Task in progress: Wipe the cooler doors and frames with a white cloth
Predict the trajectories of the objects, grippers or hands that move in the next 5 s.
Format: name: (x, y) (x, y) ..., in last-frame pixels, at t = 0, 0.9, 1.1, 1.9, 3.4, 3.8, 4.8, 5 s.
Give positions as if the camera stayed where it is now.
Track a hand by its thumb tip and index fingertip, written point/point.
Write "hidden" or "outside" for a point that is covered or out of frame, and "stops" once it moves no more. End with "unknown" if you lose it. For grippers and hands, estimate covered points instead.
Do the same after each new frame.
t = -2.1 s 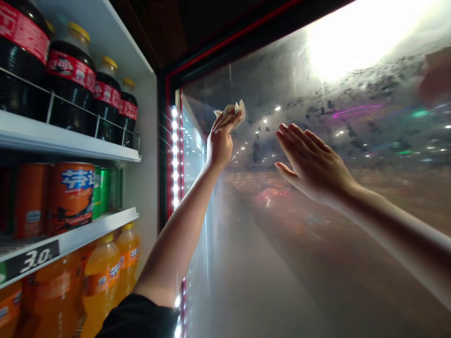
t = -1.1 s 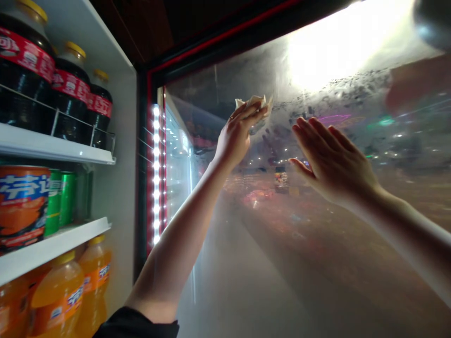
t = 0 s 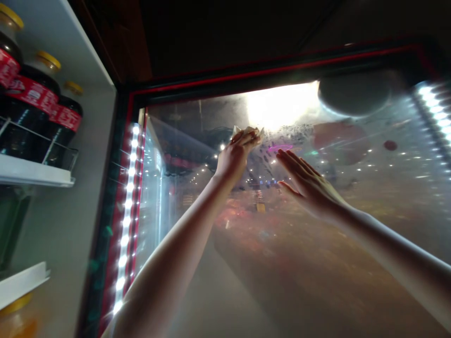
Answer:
white cloth: (249, 135) (244, 140) (271, 133) (275, 125) (347, 120) (358, 126) (364, 113) (366, 105)
glass cooler door with red and black frame: (271, 239) (296, 236) (294, 234) (302, 236) (310, 238) (293, 236) (297, 226) (294, 225)
left hand: (237, 151)/(262, 136) (239, 154)/(264, 134) (258, 148)/(285, 133) (271, 141)/(294, 120) (341, 133)/(360, 113) (358, 137)/(375, 118) (378, 117)/(380, 107) (386, 104)/(379, 98)
right hand: (278, 182)/(278, 152) (311, 179)/(316, 147) (315, 174)/(314, 144) (333, 171)/(330, 142) (418, 153)/(410, 123) (432, 153)/(411, 128) outside/(416, 137) outside/(413, 139)

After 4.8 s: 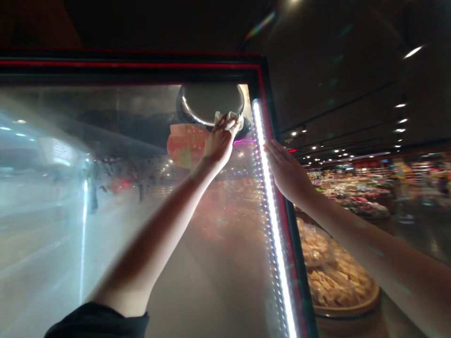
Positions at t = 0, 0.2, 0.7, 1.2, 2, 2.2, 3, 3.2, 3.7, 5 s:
white cloth: (230, 121) (235, 114) (239, 134) (236, 144) (239, 146) (239, 156) (192, 139) (199, 157) (188, 155) (131, 148)
glass cooler door with red and black frame: (144, 225) (143, 225) (143, 225) (142, 227) (150, 233) (147, 235) (150, 259) (157, 259) (175, 252) (142, 245)
left hand: (236, 126)/(244, 117) (243, 115)/(248, 109) (240, 142)/(253, 132) (233, 153)/(252, 144) (239, 155)/(257, 142) (235, 165)/(254, 153) (192, 153)/(210, 136) (191, 170)/(215, 156) (182, 172)/(203, 151) (119, 164)/(147, 151)
right hand: (275, 163)/(258, 146) (274, 163)/(258, 148) (274, 162)/(260, 148) (274, 163)/(261, 145) (267, 180)/(255, 160) (269, 183)/(256, 162) (232, 181)/(218, 154) (226, 180)/(213, 153) (211, 181)/(197, 156) (164, 181)/(149, 154)

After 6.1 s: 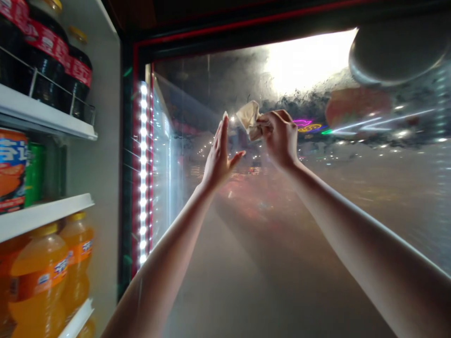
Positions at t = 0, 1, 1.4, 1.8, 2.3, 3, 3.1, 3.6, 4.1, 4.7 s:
white cloth: (249, 119) (243, 137) (248, 129) (239, 122) (237, 121) (210, 127) (215, 130) (216, 128) (198, 137) (188, 141)
glass cooler door with red and black frame: (289, 211) (277, 212) (277, 215) (275, 212) (274, 213) (264, 210) (264, 210) (260, 208) (262, 206) (254, 206)
left hand: (248, 153)/(228, 116) (240, 192)/(230, 168) (240, 192)/(231, 167) (240, 192)/(233, 166) (240, 192)/(235, 166) (238, 192)/(230, 167) (238, 193)/(230, 168) (242, 209)/(220, 175) (241, 224)/(215, 191) (237, 221)/(220, 187)
right hand: (264, 127)/(254, 124) (248, 136)/(234, 138) (250, 136)/(238, 133) (247, 132)/(227, 120) (245, 129)/(223, 122) (223, 135)/(202, 128) (226, 138)/(204, 131) (224, 138)/(204, 129) (210, 145)/(186, 138) (197, 149)/(176, 141)

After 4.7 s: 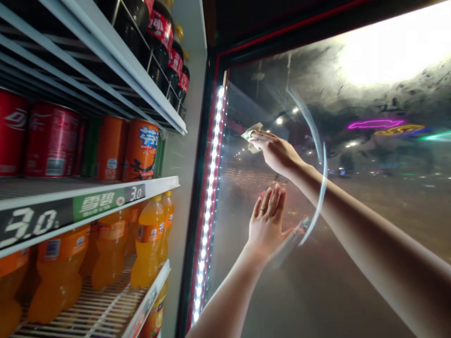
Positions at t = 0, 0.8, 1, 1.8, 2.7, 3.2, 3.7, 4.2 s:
white cloth: (252, 137) (246, 122) (236, 134) (232, 129) (238, 141) (248, 139) (268, 138) (289, 138)
glass cooler door with red and black frame: (328, 216) (315, 209) (313, 209) (313, 211) (310, 214) (314, 214) (334, 218) (374, 227)
left hand: (299, 229)/(283, 188) (279, 215)/(251, 174) (278, 216)/(250, 174) (277, 215)/(250, 174) (277, 214)/(250, 173) (278, 214)/(250, 173) (276, 215)/(249, 176) (273, 213)/(252, 175)
right hand: (260, 146)/(240, 137) (251, 131)/(234, 121) (240, 140)/(224, 132) (232, 136)/(219, 130) (242, 151)/(225, 143) (252, 149)/(236, 136) (271, 152)/(253, 137) (294, 149)/(273, 133)

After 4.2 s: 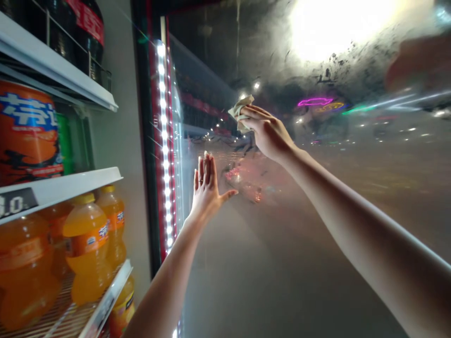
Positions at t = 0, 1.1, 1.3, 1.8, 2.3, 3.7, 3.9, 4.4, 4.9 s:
white cloth: (242, 113) (273, 120) (296, 114) (321, 119) (342, 113) (366, 134) (396, 122) (411, 123) (432, 120)
glass cooler door with red and black frame: (307, 188) (333, 185) (335, 186) (359, 189) (331, 189) (313, 189) (311, 191) (316, 196) (319, 195)
left hand: (235, 190)/(210, 156) (244, 163)/(241, 138) (242, 163)/(240, 138) (288, 168)/(304, 138) (291, 169)/(303, 142) (291, 170)/(300, 144) (290, 171)/(299, 144) (286, 171)/(292, 145) (285, 171)/(290, 145)
right hand: (248, 125)/(227, 108) (283, 140)/(258, 125) (306, 132)/(278, 120) (333, 136)/(304, 126) (348, 132)/(323, 123) (368, 142)/(351, 132) (397, 131)/(379, 118) (417, 132)/(395, 122) (430, 130)/(412, 121)

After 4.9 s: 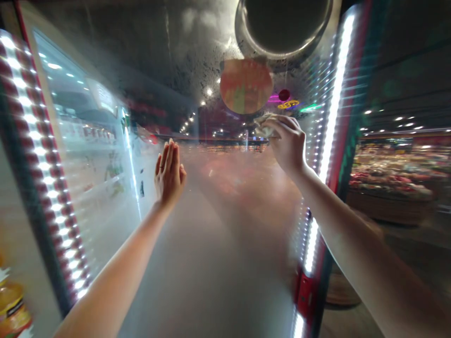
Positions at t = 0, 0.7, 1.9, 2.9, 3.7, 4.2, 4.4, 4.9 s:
white cloth: (266, 126) (277, 122) (308, 133) (290, 147) (309, 139) (303, 145) (296, 160) (296, 165)
glass cooler door with red and black frame: (194, 188) (192, 179) (205, 183) (225, 192) (250, 205) (254, 211) stops
left hand: (180, 168)/(179, 145) (241, 181)/(246, 158) (234, 180)/(244, 159) (294, 148)/(290, 138) (297, 149)/(309, 127) (290, 149)/(306, 135) (284, 163)/(304, 148) (282, 171)/(302, 155)
right hand: (269, 133)/(255, 126) (277, 128)/(265, 123) (314, 140)/(293, 135) (300, 170)/(296, 151) (307, 173)/(351, 145) (306, 174)/(350, 146) (305, 174)/(351, 147) (308, 175)/(347, 146)

